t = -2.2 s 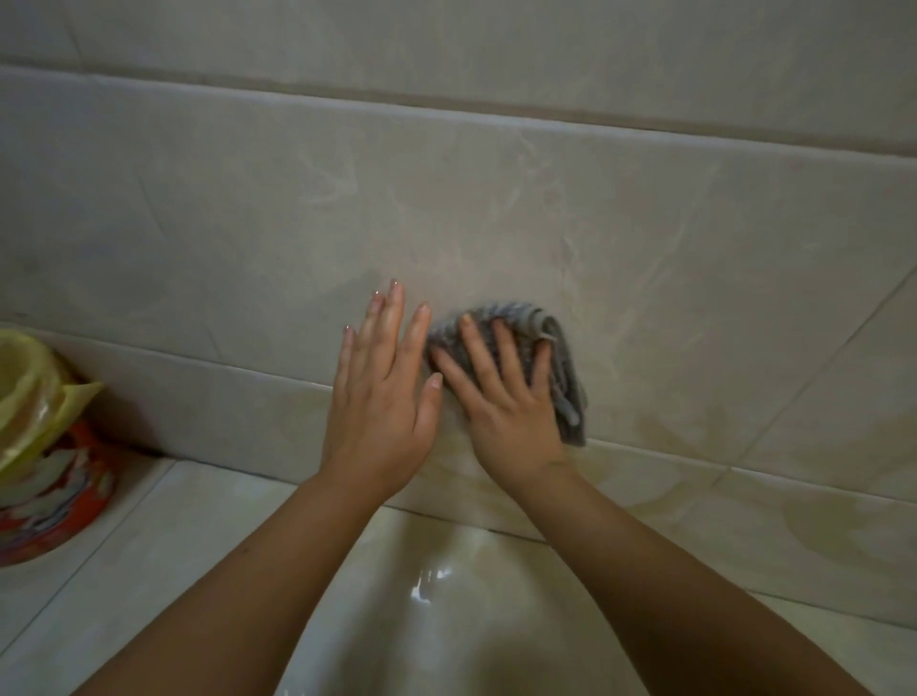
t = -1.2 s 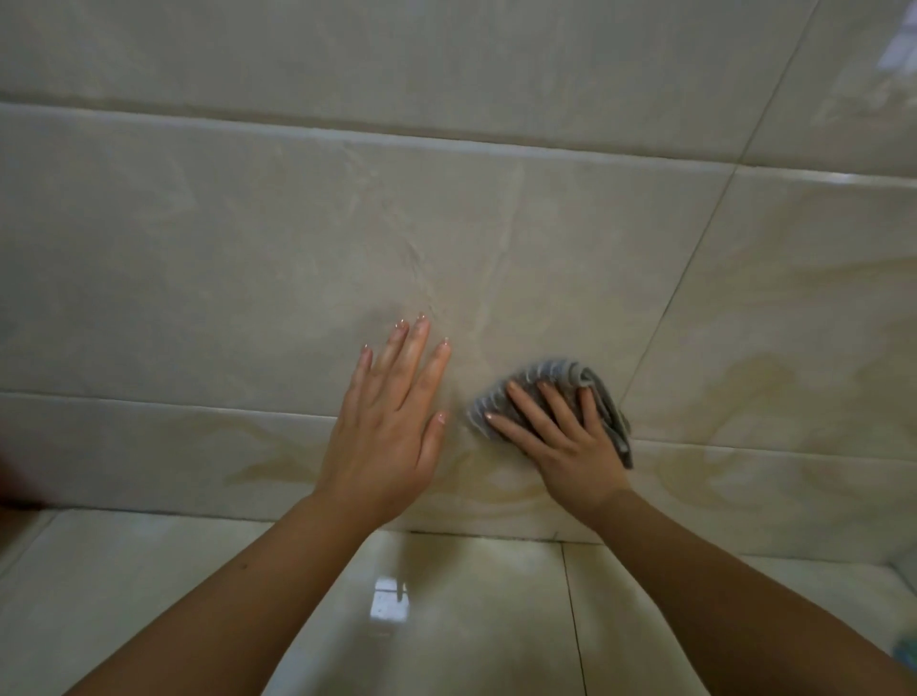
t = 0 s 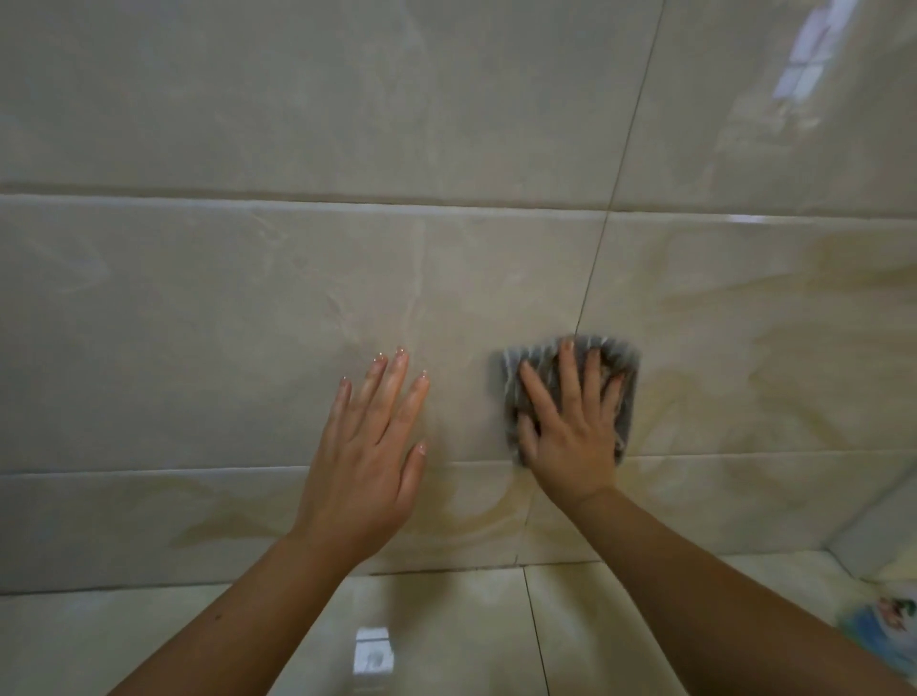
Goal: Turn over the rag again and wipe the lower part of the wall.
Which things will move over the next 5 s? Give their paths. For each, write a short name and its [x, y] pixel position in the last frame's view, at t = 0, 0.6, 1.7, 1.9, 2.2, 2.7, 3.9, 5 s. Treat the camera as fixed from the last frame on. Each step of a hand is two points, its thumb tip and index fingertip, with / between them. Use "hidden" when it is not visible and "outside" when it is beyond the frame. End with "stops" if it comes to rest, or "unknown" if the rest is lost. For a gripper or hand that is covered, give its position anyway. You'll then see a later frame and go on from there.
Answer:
gray striped rag: [570, 395] [672, 319] [808, 271] [811, 333] [878, 283] [902, 310] [694, 384] [608, 421]
left hand: [416, 441]/[417, 373] [503, 350]/[517, 273] [609, 323]/[640, 253] [622, 327]/[658, 259] [664, 340]/[700, 273] [707, 335]/[748, 269] [545, 377]/[576, 315] [523, 413]/[546, 349]
right hand: [522, 404]/[526, 353] [619, 301]/[685, 257] [759, 253]/[832, 213] [785, 301]/[845, 289] [854, 255]/outside [880, 286]/outside [615, 377]/[652, 340] [559, 454]/[552, 416]

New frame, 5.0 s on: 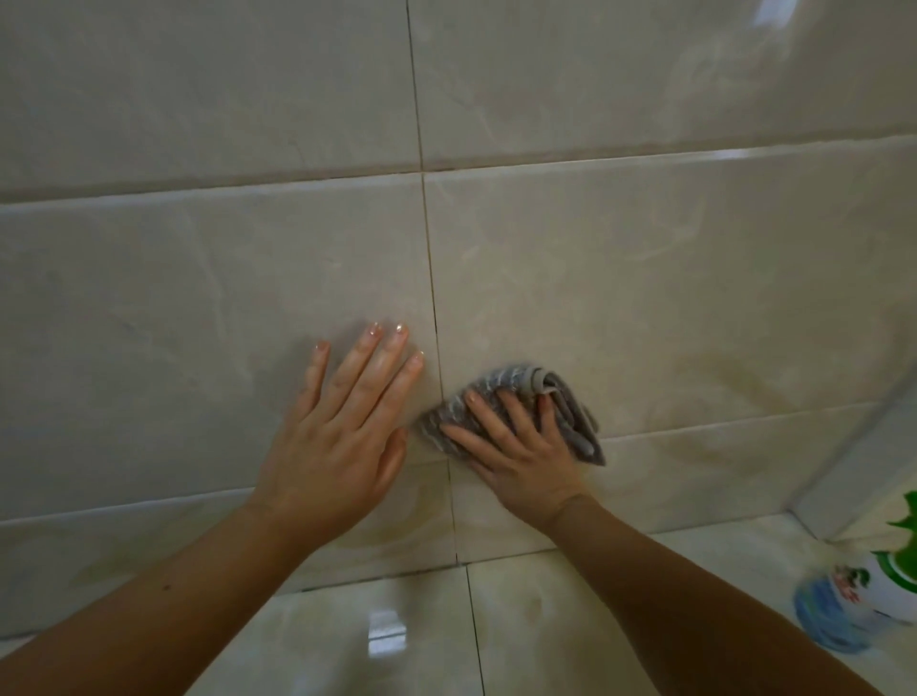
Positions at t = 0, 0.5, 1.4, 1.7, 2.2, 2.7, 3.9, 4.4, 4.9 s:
gray striped rag: [516, 412] [636, 339] [752, 321] [781, 374] [807, 382] [896, 341] [682, 390] [639, 440] [660, 428]
left hand: [394, 419]/[404, 345] [452, 411]/[472, 339] [544, 396]/[584, 333] [584, 402]/[628, 343] [627, 407]/[676, 354] [684, 396]/[742, 346] [546, 407]/[602, 360] [500, 437]/[561, 391] [468, 428]/[519, 379]
right hand: [470, 452]/[448, 414] [574, 330]/[620, 290] [742, 284]/[805, 287] [783, 338]/[832, 348] [822, 345]/[863, 359] [909, 305]/outside [655, 357]/[715, 341] [612, 414]/[662, 408] [601, 414]/[647, 389]

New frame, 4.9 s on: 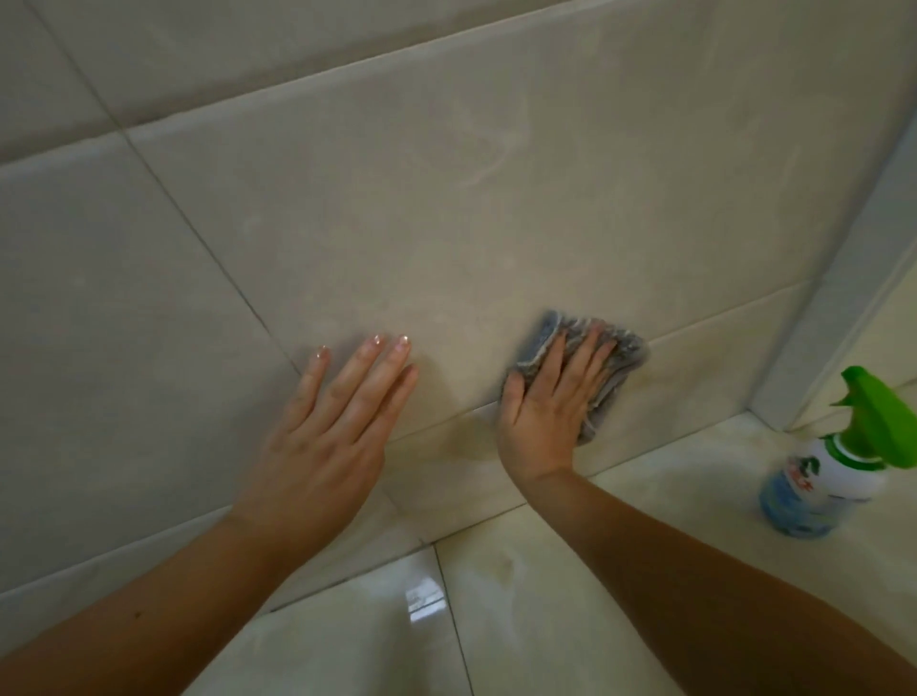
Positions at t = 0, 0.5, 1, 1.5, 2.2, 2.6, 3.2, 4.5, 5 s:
gray striped rag: [576, 367] [425, 421] [480, 412] [652, 330] [684, 394] [737, 362] [657, 423] [572, 425] [549, 406]
left hand: [357, 421]/[393, 354] [222, 495]/[242, 422] [303, 485]/[314, 416] [457, 433]/[470, 368] [562, 414]/[589, 354] [585, 414]/[612, 357] [531, 452]/[561, 395] [361, 541]/[368, 468] [335, 549]/[336, 476]
right hand: [514, 366]/[556, 328] [380, 467]/[349, 424] [472, 451]/[420, 432] [604, 325]/[643, 286] [700, 358]/[725, 365] [752, 348]/[777, 355] [679, 396]/[668, 403] [594, 391]/[609, 407] [583, 375]/[593, 389]

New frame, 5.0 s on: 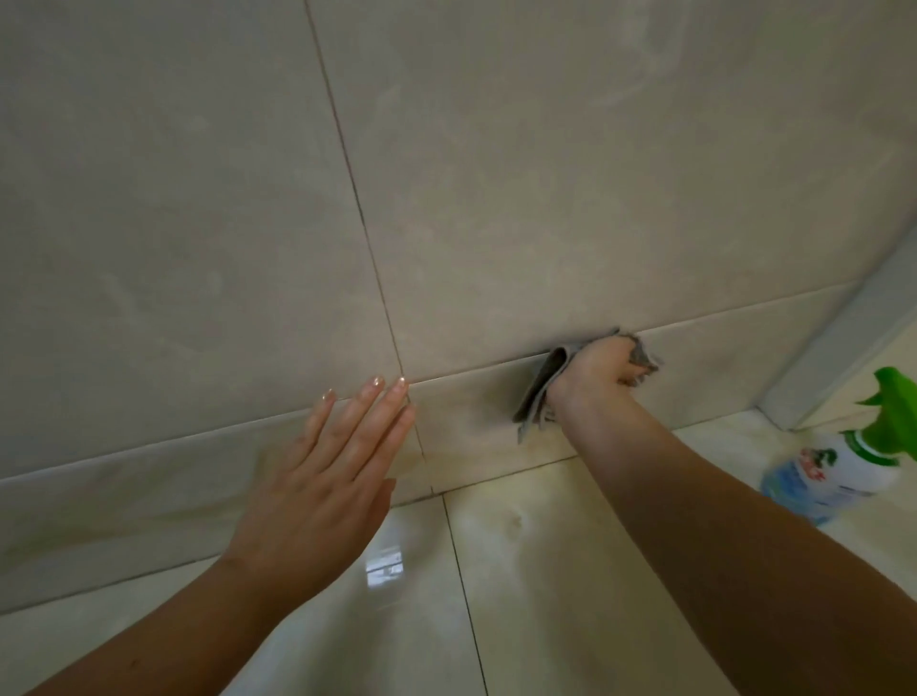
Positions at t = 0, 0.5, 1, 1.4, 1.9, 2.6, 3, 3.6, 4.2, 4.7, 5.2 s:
gray striped rag: [585, 372] [532, 388] [499, 394] [483, 419] [453, 426] [519, 451] [483, 462] [501, 434] [514, 409] [631, 423] [562, 430]
left hand: [383, 471]/[392, 400] [342, 496]/[348, 424] [346, 508]/[349, 438] [378, 487]/[381, 418] [353, 491]/[352, 424] [366, 504]/[364, 438] [365, 519]/[361, 453] [397, 508]/[396, 443] [420, 498]/[416, 430] [420, 502]/[416, 435] [410, 515]/[405, 445]
right hand: [628, 344]/[628, 362] [490, 377]/[546, 353] [452, 433]/[435, 397] [477, 446]/[424, 444] [440, 443]/[388, 440] [497, 477]/[464, 468] [473, 483]/[452, 473] [524, 456]/[468, 450] [521, 446]/[471, 429] [635, 458]/[598, 434] [569, 436]/[545, 420]

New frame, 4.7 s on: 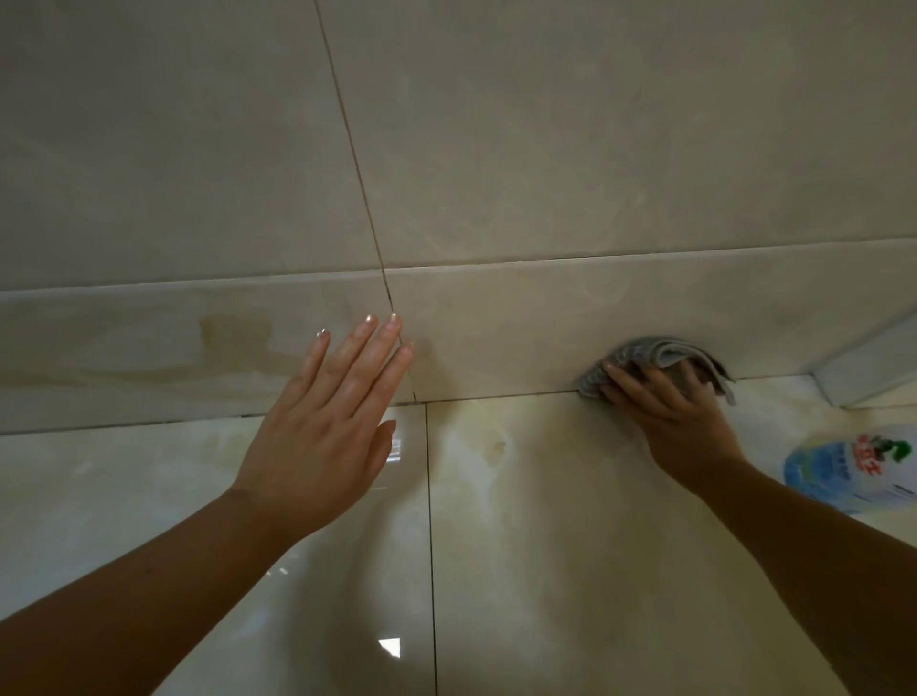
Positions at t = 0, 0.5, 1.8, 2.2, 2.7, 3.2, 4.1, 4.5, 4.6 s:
gray striped rag: [656, 367] [574, 361] [483, 339] [481, 332] [490, 350] [470, 338] [408, 358] [534, 369] [453, 369]
left hand: [386, 413]/[392, 337] [370, 427]/[374, 347] [332, 416]/[332, 329] [334, 407]/[337, 326] [269, 383]/[255, 298] [234, 344]/[221, 253] [270, 345]/[241, 257] [265, 345]/[237, 256] [264, 346]/[234, 255]
right hand: [650, 407]/[614, 373] [579, 370]/[556, 346] [501, 297]/[459, 325] [487, 313]/[456, 321] [458, 342]/[451, 355] [439, 341]/[423, 353] [388, 381]/[378, 382] [481, 393]/[482, 390] [420, 382]/[417, 383]

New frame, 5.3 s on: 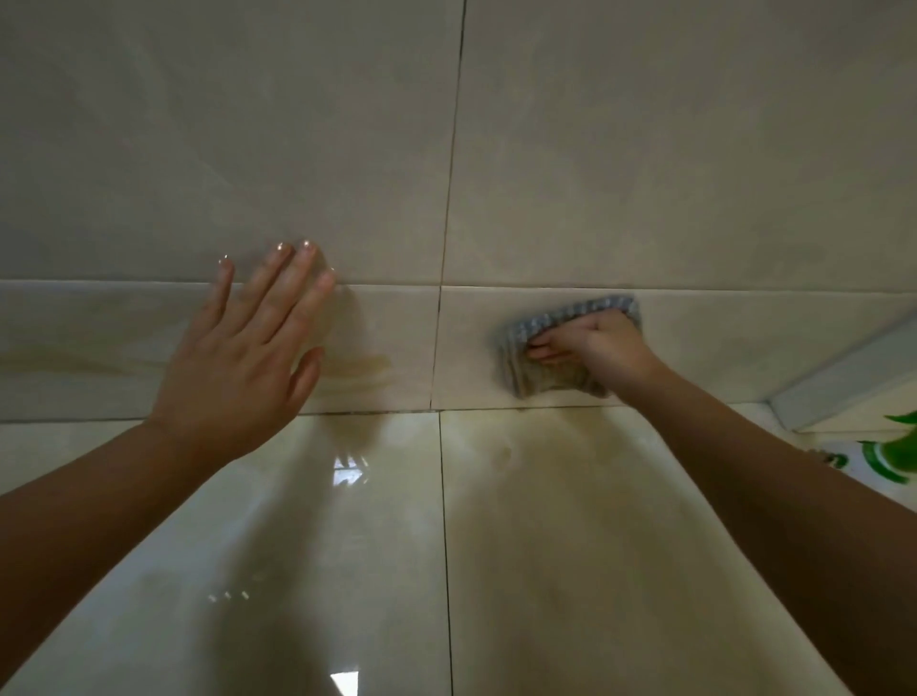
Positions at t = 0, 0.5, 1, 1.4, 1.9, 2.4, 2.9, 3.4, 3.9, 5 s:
gray striped rag: [566, 343] [370, 312] [327, 314] [318, 331] [225, 298] [181, 301] [71, 298] [394, 370] [246, 381] [204, 398]
left hand: [315, 341]/[314, 262] [186, 330]/[169, 239] [109, 304]/[53, 193] [68, 297]/[40, 190] outside outside outside outside outside outside
right hand: [538, 348]/[526, 352] [370, 303]/[341, 302] [313, 316]/[287, 316] [285, 315]/[265, 321] [219, 283]/[186, 291] [166, 295]/[139, 304] [58, 288]/[25, 292] [359, 388]/[377, 391] [211, 393]/[211, 391] [189, 413]/[188, 402]

